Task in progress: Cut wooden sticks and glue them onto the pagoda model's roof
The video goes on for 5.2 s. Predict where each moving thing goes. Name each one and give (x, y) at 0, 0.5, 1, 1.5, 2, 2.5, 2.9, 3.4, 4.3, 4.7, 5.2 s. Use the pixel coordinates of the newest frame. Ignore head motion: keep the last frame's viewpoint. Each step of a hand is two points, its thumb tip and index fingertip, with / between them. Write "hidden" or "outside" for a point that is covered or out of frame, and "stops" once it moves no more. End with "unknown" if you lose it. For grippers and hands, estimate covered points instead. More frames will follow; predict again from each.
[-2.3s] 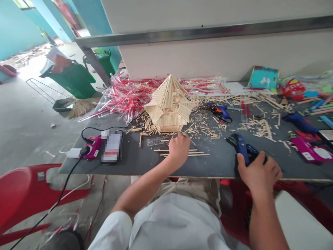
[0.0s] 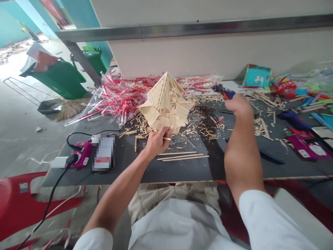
blue hot glue gun: (226, 94) (244, 54) (204, 77) (198, 79) (199, 80) (201, 79) (198, 83) (197, 84) (197, 84) (199, 81) (200, 79)
right hand: (225, 101)/(232, 101) (219, 75)/(234, 65) (200, 87)/(205, 77) (199, 89)/(198, 77) (197, 89)/(195, 77) (198, 89)/(199, 81) (194, 90)/(195, 84) (194, 91)/(195, 85) (194, 91)/(195, 83) (196, 90)/(200, 83) (198, 87)/(198, 79)

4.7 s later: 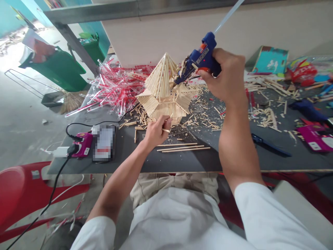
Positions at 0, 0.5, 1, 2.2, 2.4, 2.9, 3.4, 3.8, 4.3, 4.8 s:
blue hot glue gun: (201, 58) (202, 55) (203, 53) (207, 42) (210, 36) (228, 72) (232, 108) stops
cut wooden stick: (166, 131) (167, 131) (166, 130) (166, 130) (166, 130) (169, 122) (166, 117) (168, 108) (170, 95) (173, 79)
left hand: (170, 122)/(171, 120) (170, 122)/(171, 121) (170, 122)/(171, 121) (170, 122)/(170, 120) (170, 122)/(170, 120) (171, 120)/(171, 126) (167, 119)/(166, 124) (158, 115)/(161, 121) (162, 117)/(161, 125) (174, 124)/(170, 132)
right hand: (199, 74)/(203, 66) (201, 71)/(202, 62) (203, 70)/(202, 58) (207, 60)/(206, 50) (208, 58)/(208, 48) (217, 82)/(225, 82) (217, 85)/(221, 83) (166, 130)/(150, 120) (164, 127)/(153, 121) (174, 98)/(170, 52)

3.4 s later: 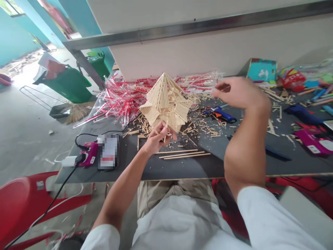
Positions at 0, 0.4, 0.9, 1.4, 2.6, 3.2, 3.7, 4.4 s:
cut wooden stick: (166, 126) (168, 118) (169, 107) (171, 94) (168, 96) stops
short cut wooden stick: hidden hidden hidden (161, 132) (164, 135) (170, 138) stops
left hand: (167, 128)/(166, 133) (159, 125)/(162, 130) (162, 127)/(162, 133) (173, 132)/(170, 139) (177, 137)/(173, 143) (170, 132)/(169, 118) stops
right hand: (211, 96)/(214, 94) (166, 138)/(152, 129) (164, 135)/(155, 131) (172, 110)/(167, 74) (171, 106)/(162, 81) stops

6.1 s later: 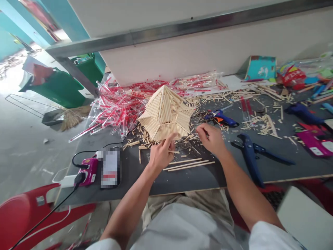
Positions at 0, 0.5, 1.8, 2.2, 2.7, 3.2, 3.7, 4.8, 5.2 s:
blue hot glue gun: (221, 117) (221, 117) (221, 117) (220, 117) (218, 117) (231, 111) (236, 70) (199, 80) (199, 80)
wooden stick pagoda model: (165, 115) (165, 115) (165, 115) (165, 115) (164, 106) (165, 105) (165, 102) stops
short cut wooden stick: (174, 152) (171, 147) hidden hidden hidden hidden (159, 117) (151, 91) (151, 92)
left hand: (172, 143)/(176, 134) (166, 143)/(174, 133) (164, 135)/(165, 138) (166, 134)/(163, 146) (158, 132)/(157, 145) (155, 132)/(156, 145) (160, 123)/(162, 123) (155, 93)/(154, 95) (153, 92)/(154, 99)
right hand: (198, 130)/(197, 135) (188, 138)/(188, 139) (197, 129)/(199, 129) (219, 120)/(228, 115) (217, 122)/(224, 116) (220, 118)/(228, 115) (215, 86)/(227, 83) (198, 92)/(202, 82) (196, 91)/(201, 82)

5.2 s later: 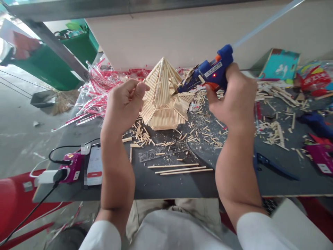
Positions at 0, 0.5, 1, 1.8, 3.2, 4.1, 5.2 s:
blue hot glue gun: (210, 72) (208, 73) (208, 73) (224, 102) (226, 118) stops
short cut wooden stick: (144, 83) hidden hidden (138, 89) (133, 91) (177, 122) hidden
left hand: (147, 83)/(149, 92) (151, 87)/(152, 96) (150, 90)/(152, 98) (138, 95)/(144, 99) (133, 96)/(138, 102) (178, 127)/(182, 124) (163, 129)/(172, 123)
right hand: (204, 87)/(212, 75) (202, 87)/(210, 74) (201, 86)/(210, 75) (216, 112)/(225, 112) (203, 161)/(202, 160) (210, 162)/(212, 162) (216, 152)/(216, 149)

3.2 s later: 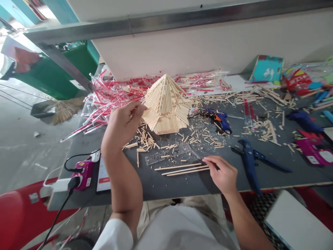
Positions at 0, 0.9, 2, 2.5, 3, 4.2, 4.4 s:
short cut wooden stick: (143, 103) (182, 128) hidden hidden hidden hidden hidden
left hand: (143, 108)/(146, 112) (183, 132)/(185, 129) (170, 134)/(177, 129) (174, 121)/(175, 119) (175, 117)/(175, 122) (175, 114)/(173, 120) (175, 114)/(174, 121)
right hand: (206, 160)/(205, 160) (212, 161)/(214, 161) (217, 152)/(217, 149) (185, 98)/(185, 89) (170, 100)/(174, 82) (169, 96)/(174, 83) (169, 97)/(174, 84)

